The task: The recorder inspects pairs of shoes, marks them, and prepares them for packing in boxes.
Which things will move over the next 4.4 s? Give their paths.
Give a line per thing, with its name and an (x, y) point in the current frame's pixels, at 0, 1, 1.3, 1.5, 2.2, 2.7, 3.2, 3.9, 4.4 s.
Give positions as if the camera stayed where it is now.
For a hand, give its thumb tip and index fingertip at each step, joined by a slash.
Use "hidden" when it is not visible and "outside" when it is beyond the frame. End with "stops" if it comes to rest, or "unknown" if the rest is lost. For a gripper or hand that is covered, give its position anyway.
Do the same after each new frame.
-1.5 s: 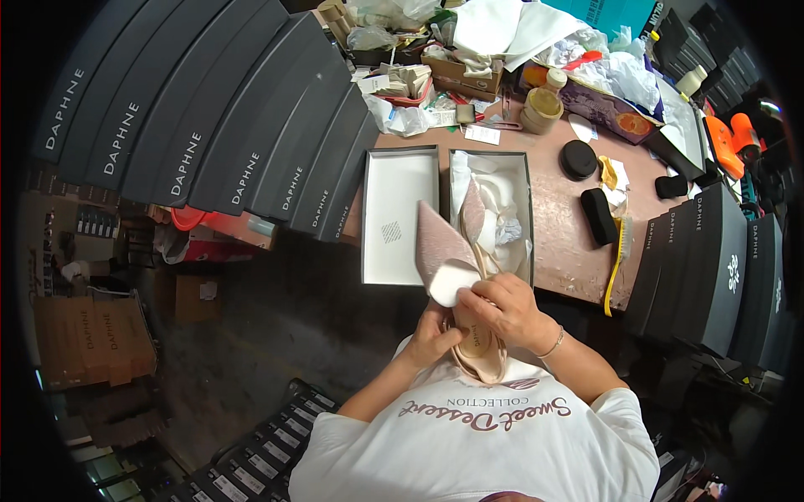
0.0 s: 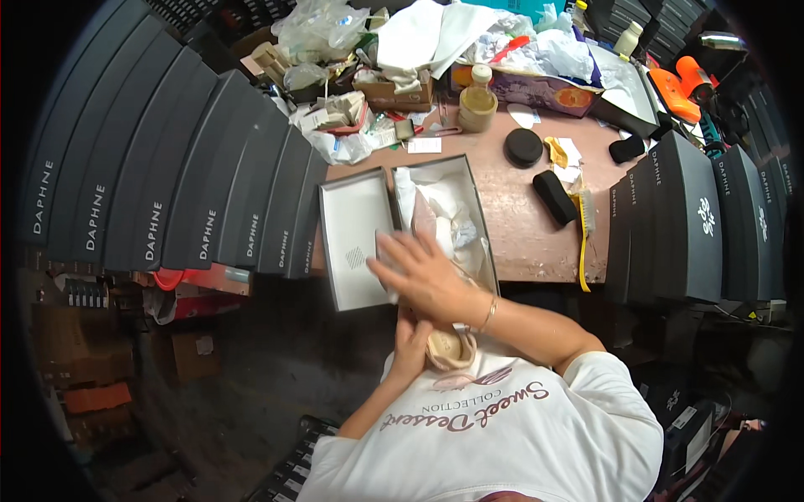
pink glitter pointed-toe shoe: (442, 336) (423, 295) (415, 291) (422, 290) (434, 297) (366, 240) (366, 237) (368, 237) (371, 245)
pink glitter pointed-toe shoe: (425, 223) (425, 223) (425, 223) (425, 223) (425, 223) (421, 244) (430, 251) (439, 257) (439, 257)
crumpled white paper ball: (464, 233) (456, 240) (453, 242) (429, 278) (424, 274) (359, 220) (360, 220) (363, 220) (367, 225)
left hand: (432, 320)/(420, 294) (435, 309)/(426, 291) (431, 306)/(423, 289) (438, 310)/(426, 284) (447, 325)/(435, 285) (370, 250)/(363, 237) (369, 239)/(365, 247) (371, 240)/(368, 247) (373, 246)/(370, 254)
right hand: (403, 290)/(385, 267) (464, 241)/(454, 226) (458, 251)/(447, 225) (439, 280)/(432, 258) (424, 290)/(426, 232) (442, 274)/(433, 232) (448, 279)/(445, 256) (397, 137)/(389, 125) (398, 47)/(398, 36)

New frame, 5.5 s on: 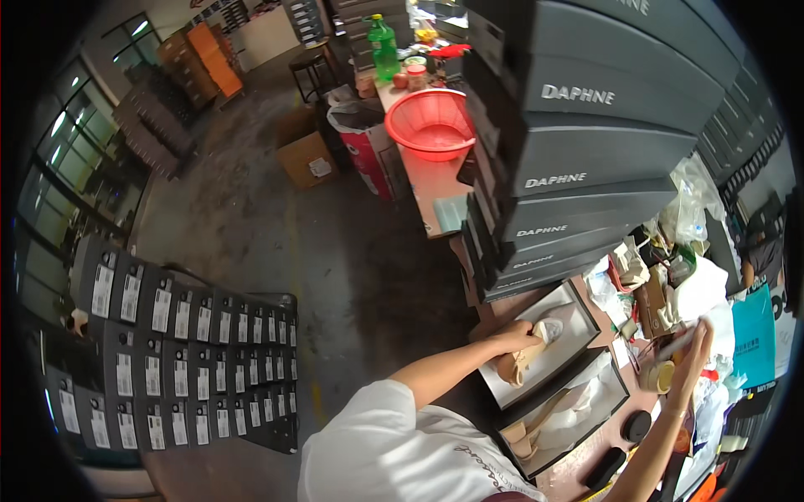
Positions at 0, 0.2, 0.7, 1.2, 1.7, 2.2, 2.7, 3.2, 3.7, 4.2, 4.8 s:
pink glitter pointed-toe shoe: (530, 346) (536, 375) (449, 471) (446, 481) (452, 479) (451, 483) (458, 486) (454, 484) stops
silver marker pen: (678, 341) (646, 389) (517, 498) outside (542, 491) outside outside outside stops
small gray marker cap: hidden hidden hidden (540, 490) (520, 476) (512, 475) stops
left hand: (543, 344)/(536, 339) (537, 378)/(536, 372) (516, 469)/(520, 467) (525, 458)/(526, 463) (520, 469)/(499, 474) (514, 469)/(498, 476) stops
right hand: (700, 332)/(699, 324) (647, 398)/(644, 387) (505, 485)/(503, 477) outside (577, 499)/(567, 483) outside outside outside stops

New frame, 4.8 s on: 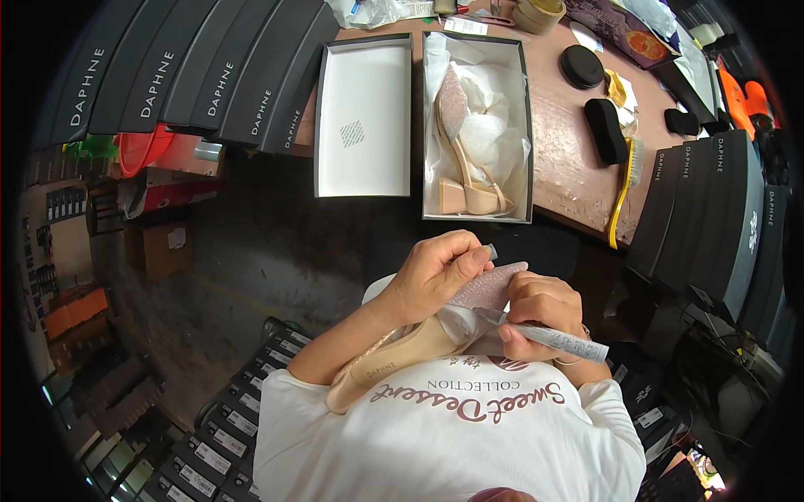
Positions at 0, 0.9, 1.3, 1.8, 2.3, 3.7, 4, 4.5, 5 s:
pink glitter pointed-toe shoe: (431, 335) (430, 336) (430, 336) (428, 329) (428, 331) (424, 324) (425, 325) (426, 330) (398, 310)
silver marker pen: (543, 335) (551, 337) (551, 333) (572, 313) (544, 328) (563, 217) (544, 222) (523, 225) (579, 166)
small gray marker cap: (491, 252) (492, 255) (492, 255) (474, 243) (478, 244) (471, 237) (480, 242) (473, 242) (531, 145)
left hand: (485, 252)/(479, 270) (488, 256)/(482, 270) (487, 256)/(480, 271) (468, 242)/(472, 260) (472, 244)/(477, 259) (469, 248)/(473, 228) (477, 252)/(481, 238) (467, 250)/(472, 241) (421, 284)/(427, 249)
right hand: (502, 328)/(518, 319) (501, 334)/(519, 323) (501, 328)/(519, 320) (528, 322)/(540, 311) (495, 319)/(510, 313) (540, 214)/(535, 213) (518, 229)/(519, 225) (490, 235)/(492, 233) (567, 161)/(560, 144)

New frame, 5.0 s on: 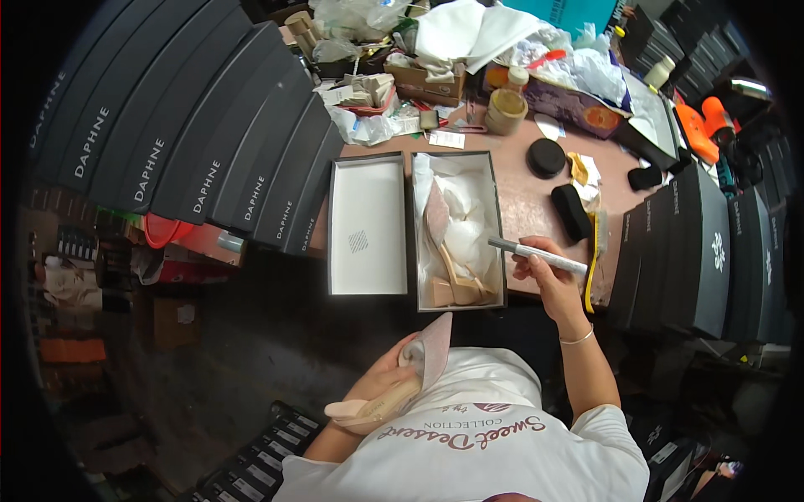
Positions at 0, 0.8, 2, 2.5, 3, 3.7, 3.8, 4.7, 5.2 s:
pink glitter pointed-toe shoe: (402, 385) (382, 336) (414, 353) (423, 332) (443, 276) (454, 274) (455, 274) (442, 268) (446, 282)
silver marker pen: (538, 255) hidden (440, 57) stops
small off-white wiping rag: hidden hidden hidden hidden hidden hidden hidden (535, 234) (522, 209)
left hand: (420, 363)/(425, 336) (370, 307)/(401, 304) (415, 323)/(443, 309) (430, 294)/(447, 280) (452, 239)/(453, 233) (461, 234)/(465, 226) (460, 234)/(465, 227) (452, 228)/(459, 218) (457, 250)/(453, 228)
right hand: (530, 252)/(525, 238) (427, 59)/(439, 65) (509, 279)/(523, 256) (506, 289)/(519, 261) (506, 294)/(519, 265) (484, 100)/(481, 87) (479, 95)/(477, 83) (560, 266)/(564, 258) (518, 221)/(522, 218)

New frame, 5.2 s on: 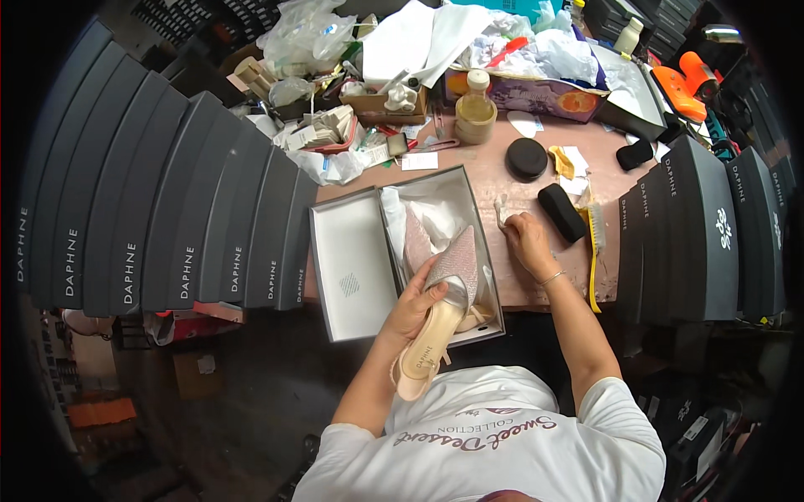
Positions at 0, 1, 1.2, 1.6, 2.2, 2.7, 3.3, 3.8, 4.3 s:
pink glitter pointed-toe shoe: (440, 314) (399, 331) (406, 337) (429, 340) (425, 341) (421, 364) (435, 414) (445, 423) (443, 422)
small off-white wiping rag: (509, 218) (501, 327) (500, 320) (519, 146) (488, 86) (498, 142) (508, 247) (481, 403) (490, 399)
clear plastic bottle with white cap: (477, 89) (477, 89) (477, 89) (477, 89) (487, 87) (510, 91) hidden hidden hidden
left hand: (443, 281)/(439, 255) (402, 300)/(417, 292) (392, 294)/(421, 289) (422, 300)/(441, 282) (421, 306)/(442, 282) (434, 339)/(433, 295) (461, 397)/(466, 356) (474, 407)/(478, 363) (472, 407)/(477, 365)
right hand: (507, 231)/(510, 227) (502, 301)/(497, 294) (505, 289)/(499, 283) (510, 103)/(508, 95) (486, 93)/(491, 73) (552, 85)/(564, 85) (509, 255)/(504, 250) (491, 406)/(483, 395) (496, 414)/(489, 400)

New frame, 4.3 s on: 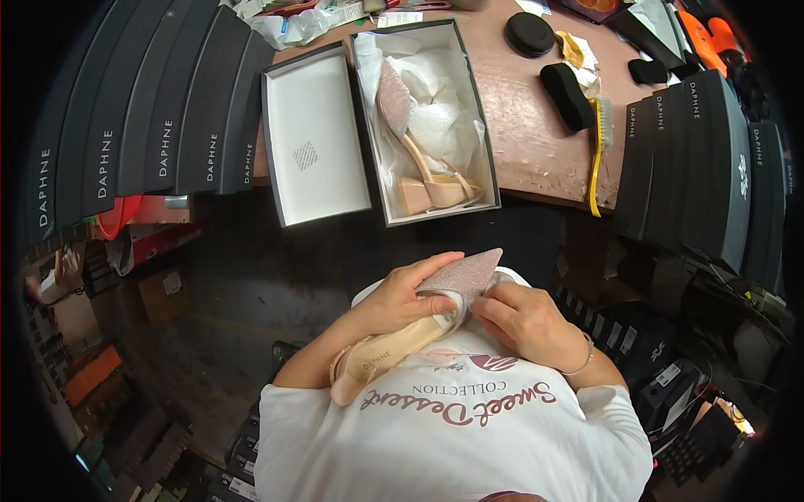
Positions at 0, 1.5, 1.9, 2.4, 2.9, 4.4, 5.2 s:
small off-white wiping rag: (477, 301) hidden (488, 300) hidden hidden (487, 302) (502, 260)
right hand: (484, 321)/(476, 303) (486, 316)/(482, 304) (495, 318)/(494, 305) (486, 307)/(476, 291) (487, 317)/(482, 304) (497, 317)/(493, 303) (483, 318)/(477, 304)

